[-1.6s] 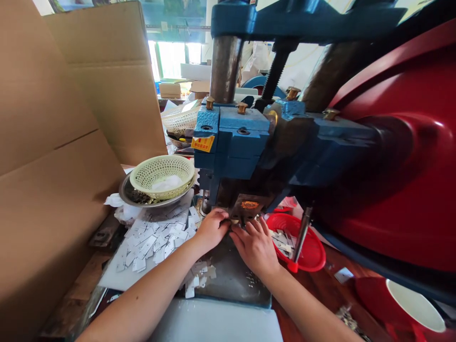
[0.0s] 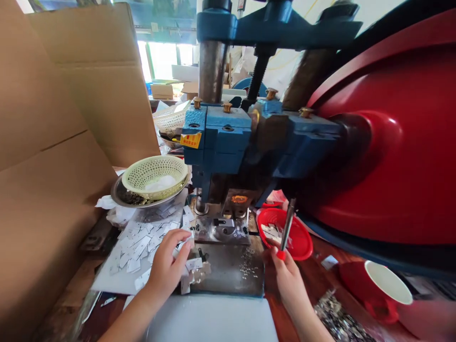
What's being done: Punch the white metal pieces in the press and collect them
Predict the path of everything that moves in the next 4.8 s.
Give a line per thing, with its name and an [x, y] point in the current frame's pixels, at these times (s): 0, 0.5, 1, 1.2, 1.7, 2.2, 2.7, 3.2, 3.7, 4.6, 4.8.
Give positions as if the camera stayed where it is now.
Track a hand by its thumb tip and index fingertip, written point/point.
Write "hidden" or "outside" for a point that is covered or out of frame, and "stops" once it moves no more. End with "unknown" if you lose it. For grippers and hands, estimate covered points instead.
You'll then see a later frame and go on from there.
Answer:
white metal strip: hidden hidden [300, 301] [300, 301] [296, 297] [312, 313] [303, 310] [303, 310] [303, 310] [299, 305] [301, 312]
small round metal washer: hidden hidden hidden hidden hidden hidden hidden [277, 321] [261, 320] hidden hidden
left hand: [187, 244]/[190, 237] [243, 300]/[249, 304] [248, 323]/[253, 330] [247, 322]/[251, 329] [246, 320]/[250, 328] [248, 322]/[251, 328] [247, 321]/[251, 327] [259, 310]/[263, 316] [254, 316]/[258, 324] [247, 323]/[252, 332] [247, 325]/[253, 331]
right hand: [273, 248]/[266, 244] [299, 291]/[280, 287] [295, 340]/[287, 335] [317, 328]/[308, 316] [308, 315]/[304, 307] [324, 328]/[312, 322] [296, 323]/[286, 319] [282, 314]/[277, 331] [273, 319]/[265, 335] [301, 312]/[298, 297] [297, 307]/[293, 290]

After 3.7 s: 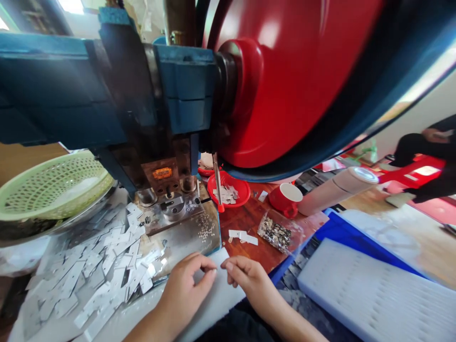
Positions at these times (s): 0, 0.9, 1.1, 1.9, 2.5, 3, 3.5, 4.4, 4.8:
white metal strip: [249, 238] [249, 236] [250, 241] [258, 259] [258, 259] [240, 235] [192, 261] [176, 276] [175, 271]
white metal strip: [237, 234] [237, 234] [238, 233] [245, 239] [246, 242] [247, 258] [205, 286] [185, 283] [185, 283]
small round metal washer: [218, 267] hidden hidden hidden [193, 268] [189, 267] [165, 266] hidden hidden
left hand: [212, 268]/[216, 272] [210, 276]/[215, 279] [210, 277]/[216, 278] [209, 275]/[215, 275] [191, 267]/[195, 260] [187, 268]/[192, 260] [161, 266]/[167, 261] [173, 264]/[175, 250] [170, 262]/[179, 255]
right hand: [227, 260]/[225, 274] [250, 240]/[248, 231] [248, 239]/[245, 228] [250, 242]/[252, 246] [247, 242]/[249, 250] [238, 237]/[243, 248] [194, 265]/[201, 276] [179, 263]/[174, 262] [186, 243]/[185, 245]

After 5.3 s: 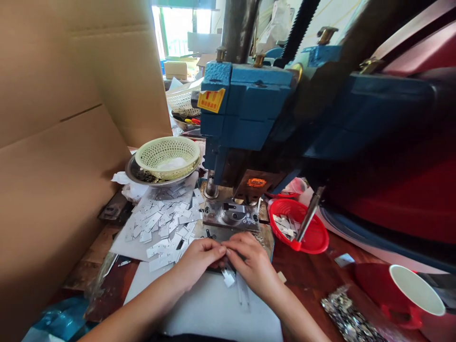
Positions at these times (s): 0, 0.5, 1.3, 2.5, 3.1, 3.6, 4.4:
white metal strip: [227, 274] [227, 274] [227, 274] [225, 240] [235, 239] [246, 225] hidden
small T-shaped metal tab: [229, 280] [229, 280] [229, 280] hidden hidden [222, 251] hidden
left hand: [227, 246]/[226, 256] [222, 248]/[225, 258] [227, 247]/[231, 260] [225, 235]/[220, 237] [215, 229]/[211, 232] [216, 242]/[224, 236] [218, 221]/[232, 205]
right hand: [228, 248]/[220, 246] [241, 205]/[242, 205] [232, 250]/[227, 250] [233, 240]/[226, 237] [235, 234]/[231, 239] [250, 227]/[246, 218] [240, 204]/[238, 198]

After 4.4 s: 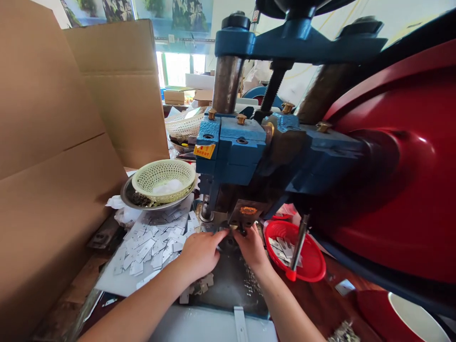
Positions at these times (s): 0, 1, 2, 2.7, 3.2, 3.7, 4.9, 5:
left hand: [213, 249]/[227, 230] [216, 266]/[217, 268] [201, 262]/[205, 259] [216, 231]/[220, 230] [224, 227]/[226, 227] [223, 227]/[226, 225] [196, 232]/[199, 227] [189, 237]/[192, 233]
right hand: [234, 229]/[233, 222] [250, 306]/[246, 303] [240, 256]/[237, 256] [231, 240]/[227, 233] stops

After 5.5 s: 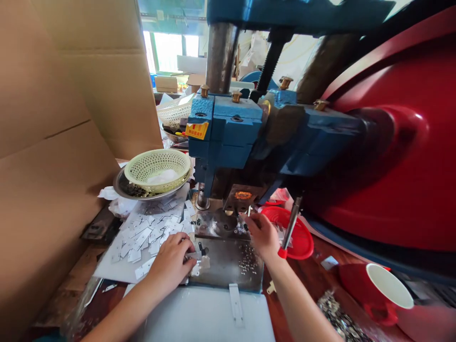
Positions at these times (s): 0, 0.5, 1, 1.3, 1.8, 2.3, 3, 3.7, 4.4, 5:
white metal strip: [194, 254] [203, 249] [211, 242] [214, 240] [219, 232] [225, 215] stops
left hand: [193, 258]/[194, 254] [205, 242]/[203, 247] [203, 232]/[209, 234] [212, 239]/[213, 233] [218, 233]/[222, 226] [220, 216]/[226, 209] [201, 251]/[203, 245] [202, 247]/[208, 241] [201, 247]/[205, 243] [204, 234]/[207, 231]
right hand: [248, 216]/[249, 220] [244, 249]/[241, 253] [228, 221]/[225, 217] [229, 235]/[223, 227] [228, 233]/[223, 229] [231, 215]/[230, 212] [253, 248]/[249, 246] [243, 239]/[240, 235] [248, 239]/[244, 238] [236, 217]/[234, 219]

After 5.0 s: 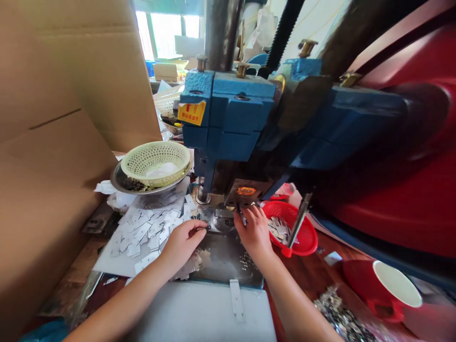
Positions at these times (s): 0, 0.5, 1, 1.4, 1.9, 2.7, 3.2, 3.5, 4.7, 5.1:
white metal strip: [237, 299] [237, 299] [237, 299] [237, 299] [237, 299] [231, 276] [228, 264] [230, 265] [226, 261] [208, 246]
left hand: [203, 230]/[207, 227] [216, 211]/[219, 210] [220, 210]/[222, 209] [219, 209]/[222, 205] [207, 246]/[211, 244] [243, 313]/[249, 298] [224, 272]/[226, 249] [224, 272]/[226, 252] [223, 265]/[222, 254] [206, 244]/[208, 241]
right hand: [237, 213]/[235, 214] [226, 221]/[226, 213] stops

